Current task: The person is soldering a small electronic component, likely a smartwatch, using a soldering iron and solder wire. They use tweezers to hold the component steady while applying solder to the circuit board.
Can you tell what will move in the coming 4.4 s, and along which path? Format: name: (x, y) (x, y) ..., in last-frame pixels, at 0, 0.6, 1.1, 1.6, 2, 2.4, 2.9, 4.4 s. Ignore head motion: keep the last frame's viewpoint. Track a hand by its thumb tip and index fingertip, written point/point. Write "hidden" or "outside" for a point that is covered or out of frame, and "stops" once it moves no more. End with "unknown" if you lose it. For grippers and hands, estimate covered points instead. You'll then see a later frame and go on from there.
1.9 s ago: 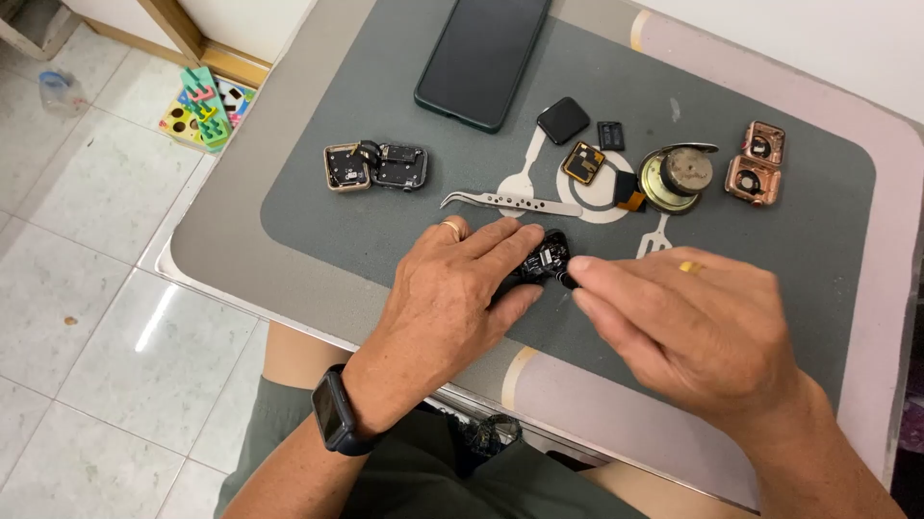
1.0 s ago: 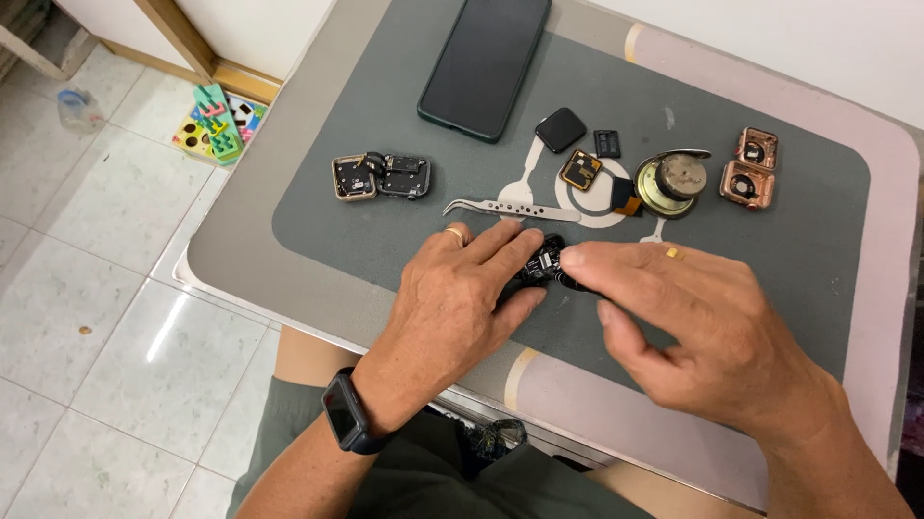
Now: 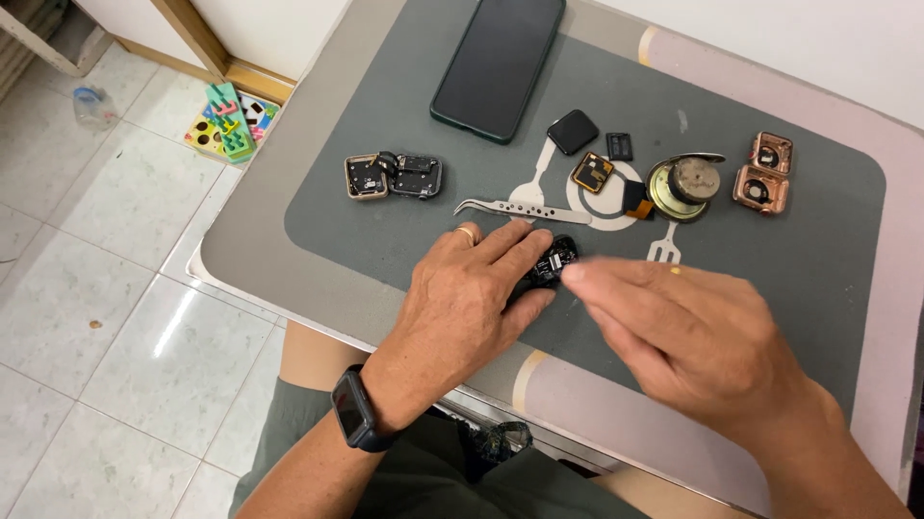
right hand: (590, 297)/(580, 275) (616, 292)/(576, 279) (594, 306)/(587, 274) (620, 296)/(575, 282) (608, 299)/(581, 277) (585, 310)/(584, 276) (617, 298)/(581, 279) (618, 298)/(577, 277)

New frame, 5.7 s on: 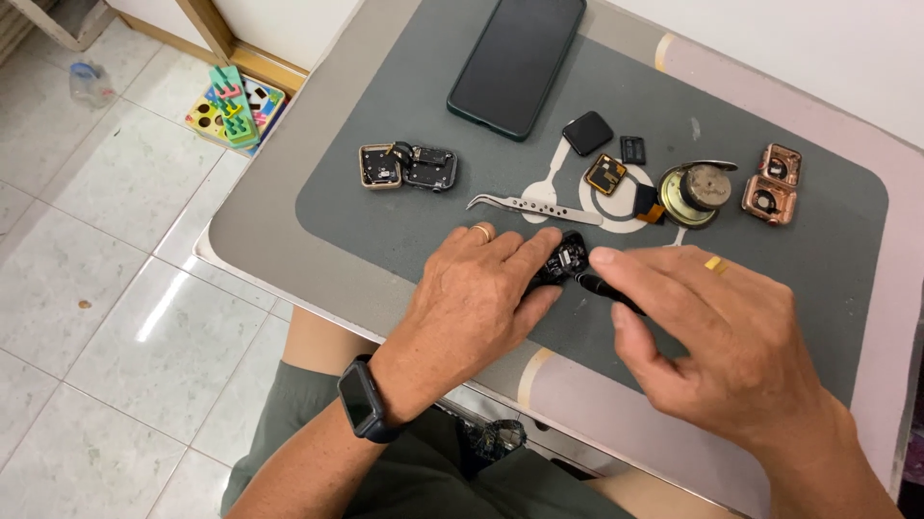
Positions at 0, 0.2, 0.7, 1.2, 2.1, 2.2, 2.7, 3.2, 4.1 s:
black precision screwdriver: (612, 291) (625, 289) (628, 289) (638, 293) (629, 292) (637, 293) (635, 292) (637, 298) hidden
right hand: (627, 295)/(603, 263) (608, 282)/(620, 246) (614, 293)/(614, 244) (611, 281)/(622, 237) (615, 291)/(616, 246) (607, 285)/(625, 248) (623, 288)/(619, 237) (606, 288)/(618, 255) (642, 294)/(604, 262)

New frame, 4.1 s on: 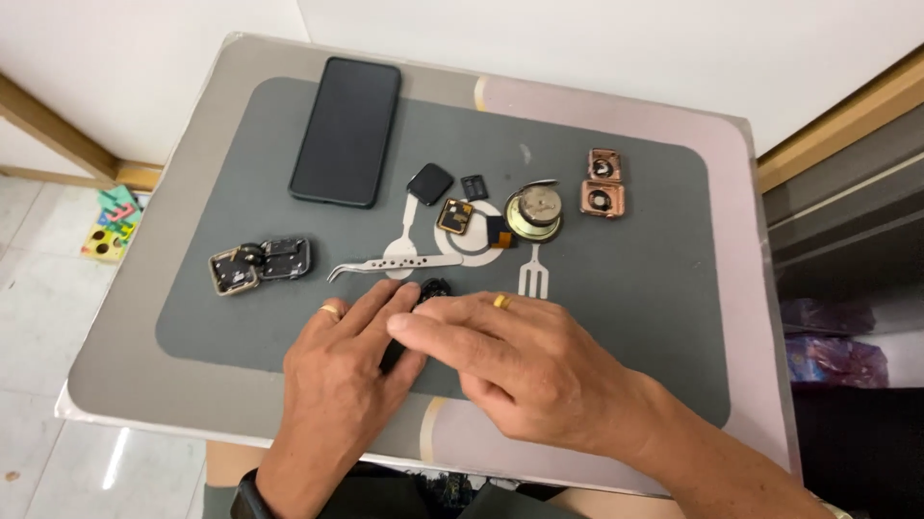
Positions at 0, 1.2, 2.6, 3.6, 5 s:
right hand: (475, 330)/(408, 322) (446, 329)/(446, 281) (456, 316)/(461, 264) (462, 322)/(438, 286) (458, 319)/(455, 293)

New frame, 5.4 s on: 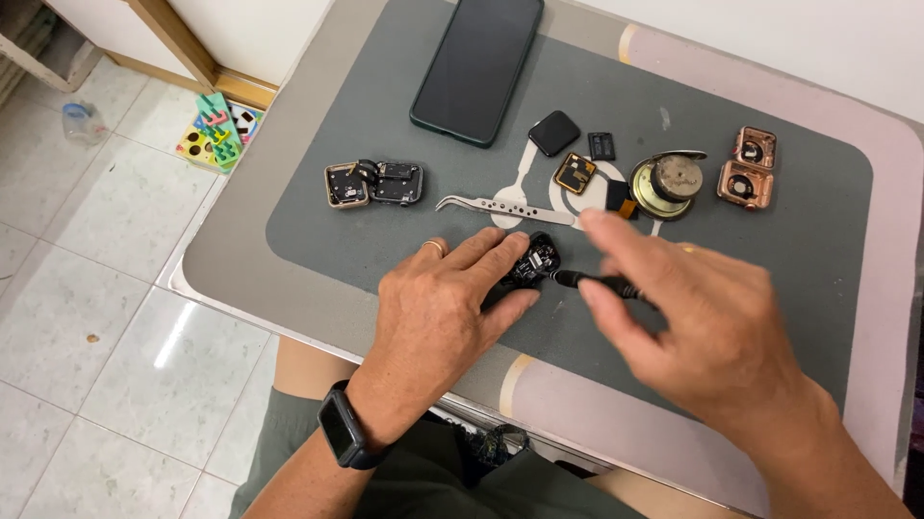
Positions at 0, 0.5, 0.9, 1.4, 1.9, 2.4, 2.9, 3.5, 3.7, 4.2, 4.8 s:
right hand: (591, 275)/(595, 225) (567, 290)/(584, 232) (574, 285)/(583, 243) (593, 289)/(576, 238) (590, 286)/(575, 236) (574, 276)/(588, 232) (570, 281)/(588, 243) (578, 291)/(569, 246) (588, 269)/(595, 229) (590, 295)/(572, 246) (588, 279)/(593, 224)

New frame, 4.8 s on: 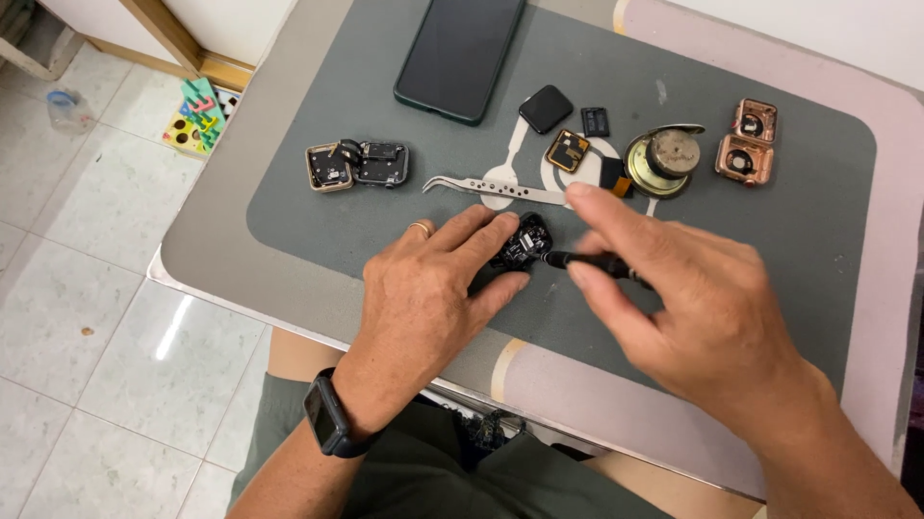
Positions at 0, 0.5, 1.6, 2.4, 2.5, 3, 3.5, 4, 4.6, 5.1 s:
black precision screwdriver: (602, 264) (608, 266) (565, 260) (595, 272) stops
right hand: (579, 260)/(583, 201) (585, 253)/(587, 198) (577, 260)/(567, 218) (580, 269)/(566, 210) (546, 282)/(568, 206) (583, 261)/(579, 205) (580, 268)/(573, 209) (567, 267)/(585, 193) (572, 287)/(578, 202) (572, 263)/(582, 210)

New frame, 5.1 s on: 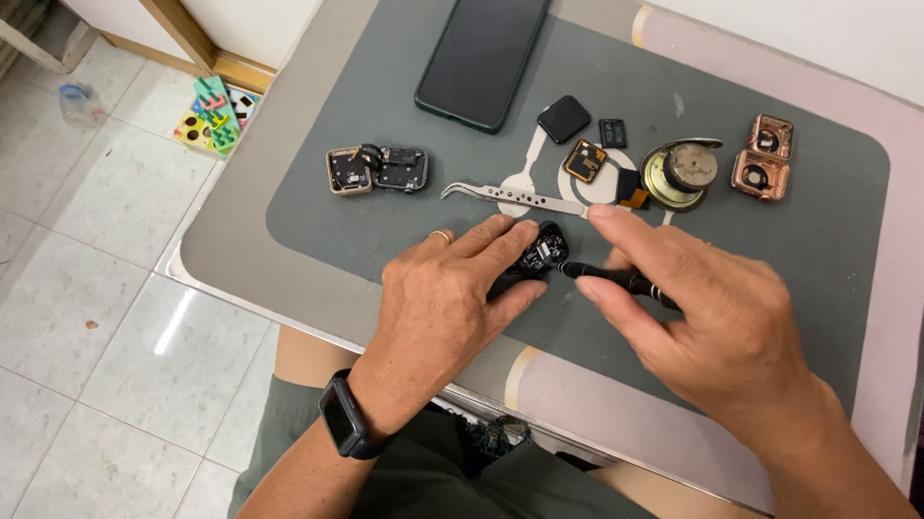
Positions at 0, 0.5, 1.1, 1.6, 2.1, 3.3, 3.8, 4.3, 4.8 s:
black precision screwdriver: (618, 280) (608, 283) (622, 278) (613, 283) (611, 283) (627, 300) (618, 280) stops
right hand: (590, 273)/(603, 221) (601, 290)/(589, 226) (601, 267)/(609, 212) (592, 279)/(597, 220) (584, 281)/(592, 224) (602, 267)/(607, 227) (583, 260)/(606, 224) (603, 266)/(602, 215) (588, 268)/(601, 223)

